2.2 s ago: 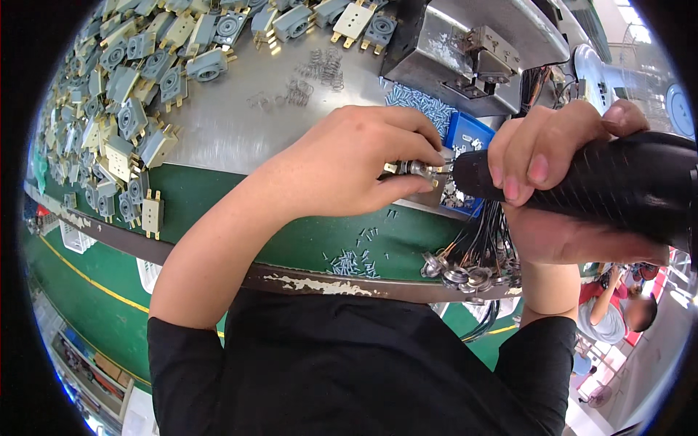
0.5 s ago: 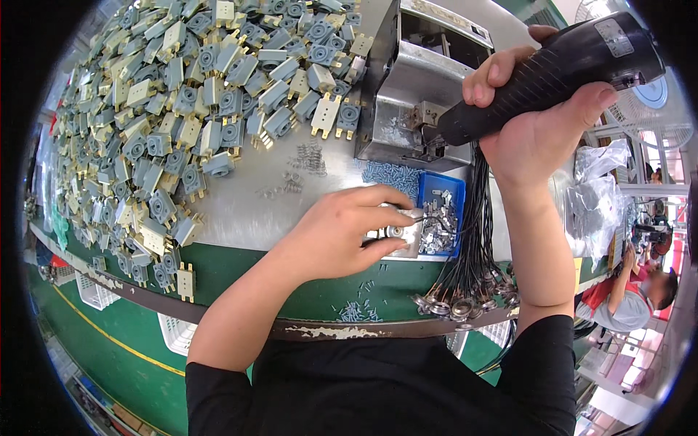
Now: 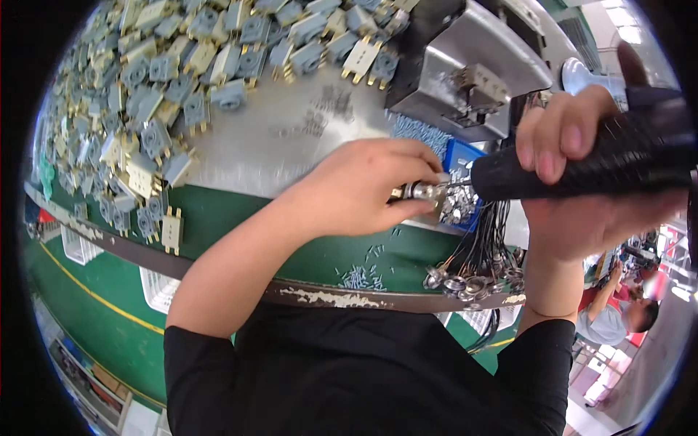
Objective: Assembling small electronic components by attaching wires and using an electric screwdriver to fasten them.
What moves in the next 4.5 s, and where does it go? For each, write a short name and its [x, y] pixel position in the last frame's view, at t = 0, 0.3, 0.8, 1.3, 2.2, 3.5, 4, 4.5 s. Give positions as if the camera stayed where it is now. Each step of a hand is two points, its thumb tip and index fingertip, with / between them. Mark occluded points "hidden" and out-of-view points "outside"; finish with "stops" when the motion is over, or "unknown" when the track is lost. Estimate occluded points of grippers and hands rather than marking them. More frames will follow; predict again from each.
black electric screwdriver: [594, 156] [564, 170] [560, 185] [559, 190] [533, 79] stops
thermostat assembly with wire: [417, 191] [415, 192] [412, 191] [412, 192] [416, 219] [636, 168] [579, 84] [572, 98]
left hand: [417, 209]/[430, 183] [422, 210]/[420, 184] [422, 208]/[419, 186] [422, 209]/[423, 184] [413, 227]/[423, 208] [417, 268]/[408, 214] [417, 252]/[401, 226] [422, 264]/[410, 243]
right hand: [687, 253]/[566, 125] [644, 293]/[528, 94] [613, 308]/[551, 113] [605, 314]/[545, 107] [609, 126]/[571, 69] [629, 167]/[612, 136] [575, 83]/[579, 80] [499, 171]/[501, 186]

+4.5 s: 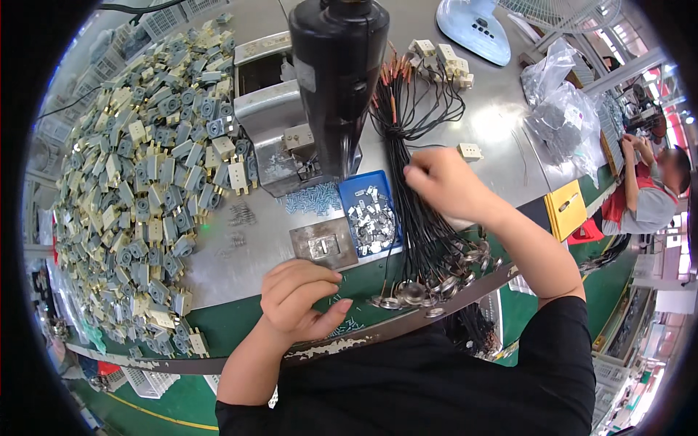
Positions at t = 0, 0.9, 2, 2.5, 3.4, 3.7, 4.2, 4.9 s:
round metal capsule with black wire: hidden [287, 263] [306, 250] [320, 259] [302, 239] [297, 217] [299, 225] [399, 222]
grey switch housing with brass terminals: [183, 245] [183, 245] [183, 245] [183, 245] [183, 245] [183, 245] [183, 245] [195, 263]
left hand: [351, 299]/[331, 287] [305, 261]/[293, 255] [303, 251]/[323, 232] [325, 272]/[324, 246] [292, 238]/[311, 226] [304, 223]/[298, 205] [302, 233]/[306, 213] [224, 252]/[197, 227]
right hand: [405, 170]/[422, 179] [337, 246]/[322, 232] [336, 239]/[327, 232] [326, 262]/[334, 246] [337, 228]/[302, 224] [334, 223]/[302, 209] [331, 218]/[304, 207] [381, 223]/[362, 206]

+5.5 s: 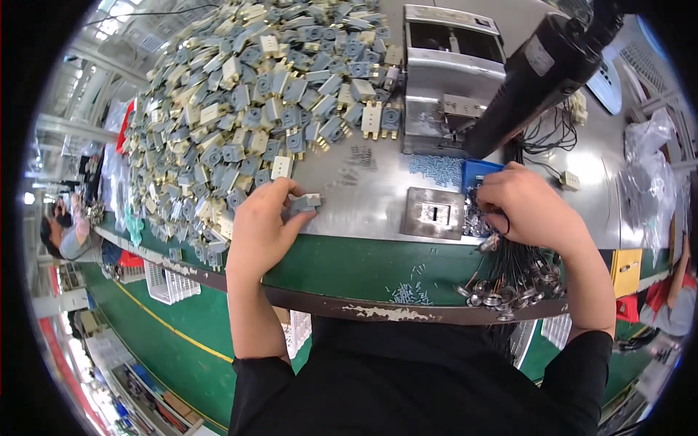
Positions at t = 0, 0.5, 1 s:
round metal capsule with black wire: [490, 243] [517, 217] [520, 225]
grey switch housing with brass terminals: [302, 204] [384, 194] [400, 203]
left hand: [306, 214]/[298, 192] [384, 218]/[380, 159] [421, 225]/[395, 177]
right hand: [496, 221]/[499, 209] [499, 202]/[509, 193] [500, 204]/[509, 196]

